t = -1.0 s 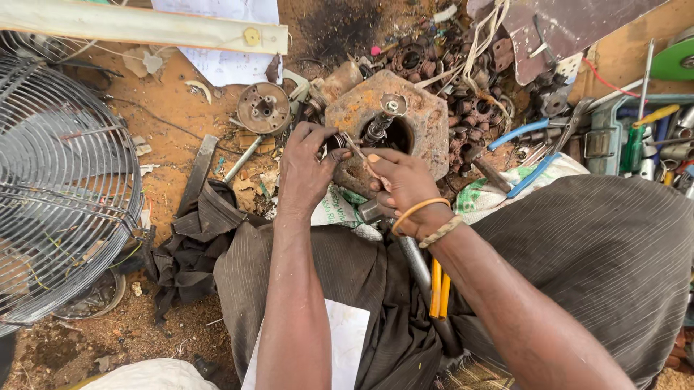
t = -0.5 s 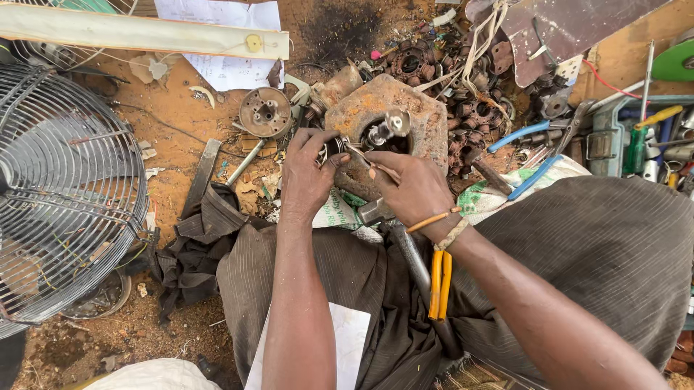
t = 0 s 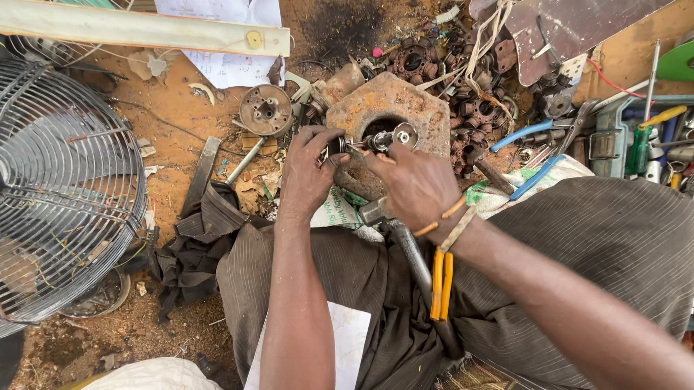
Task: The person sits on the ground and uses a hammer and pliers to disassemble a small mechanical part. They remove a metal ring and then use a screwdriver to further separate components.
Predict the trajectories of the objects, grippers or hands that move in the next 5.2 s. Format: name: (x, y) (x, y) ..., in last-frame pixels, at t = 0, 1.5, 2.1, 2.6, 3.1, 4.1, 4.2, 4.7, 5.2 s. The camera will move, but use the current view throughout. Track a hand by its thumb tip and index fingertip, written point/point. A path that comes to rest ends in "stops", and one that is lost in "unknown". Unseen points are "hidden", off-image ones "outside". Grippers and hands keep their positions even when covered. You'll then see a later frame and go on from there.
orange-handled screwdriver: (369, 152) (393, 132) (469, 133) (539, 134) stops
small metal shaft assembly with rings: (380, 141) (383, 148) (380, 151) (377, 142) (363, 145) (386, 162) (386, 162) (386, 162) (395, 160)
dark cloth rag: (197, 247) (197, 247) (197, 247) (197, 247) (197, 247) (237, 175) (231, 176) (260, 188) (193, 218)
left hand: (361, 145)/(349, 112) (343, 150)/(347, 120) (350, 145)/(353, 114) (362, 115)/(334, 61) (307, 163)/(290, 110) (182, 157)/(198, 155) (165, 156)/(178, 160) (238, 164)/(240, 167) (387, 176)/(380, 147)
right hand: (393, 177)/(367, 152) (405, 133)/(381, 123) (425, 168)/(432, 123) (396, 145)/(400, 137) (376, 126)/(377, 135) (254, 215)/(226, 207) (314, 213)/(249, 223) (301, 218)/(259, 215) (398, 264)/(421, 224)

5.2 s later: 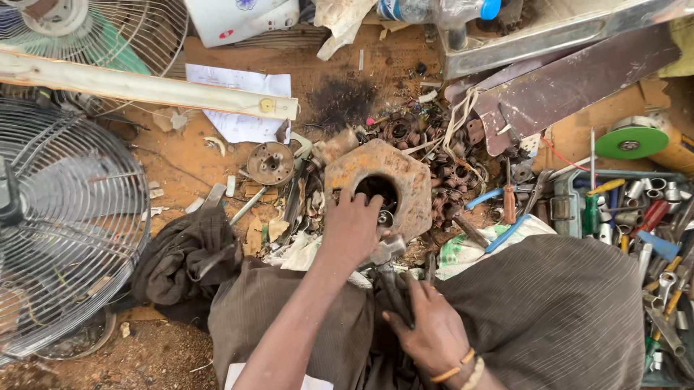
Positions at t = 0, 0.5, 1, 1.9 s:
small metal shaft assembly with rings: (384, 213) (368, 190) (335, 199) (348, 235)
steel hammer: (390, 282) (391, 282) (392, 284) (377, 290)
left hand: (376, 228)/(370, 201) (355, 193)/(341, 188) (327, 203)/(311, 193) (337, 243)/(328, 194)
right hand: (385, 312)/(407, 273) (387, 311)/(400, 276) (389, 311)/(402, 285) (384, 191)/(360, 198)

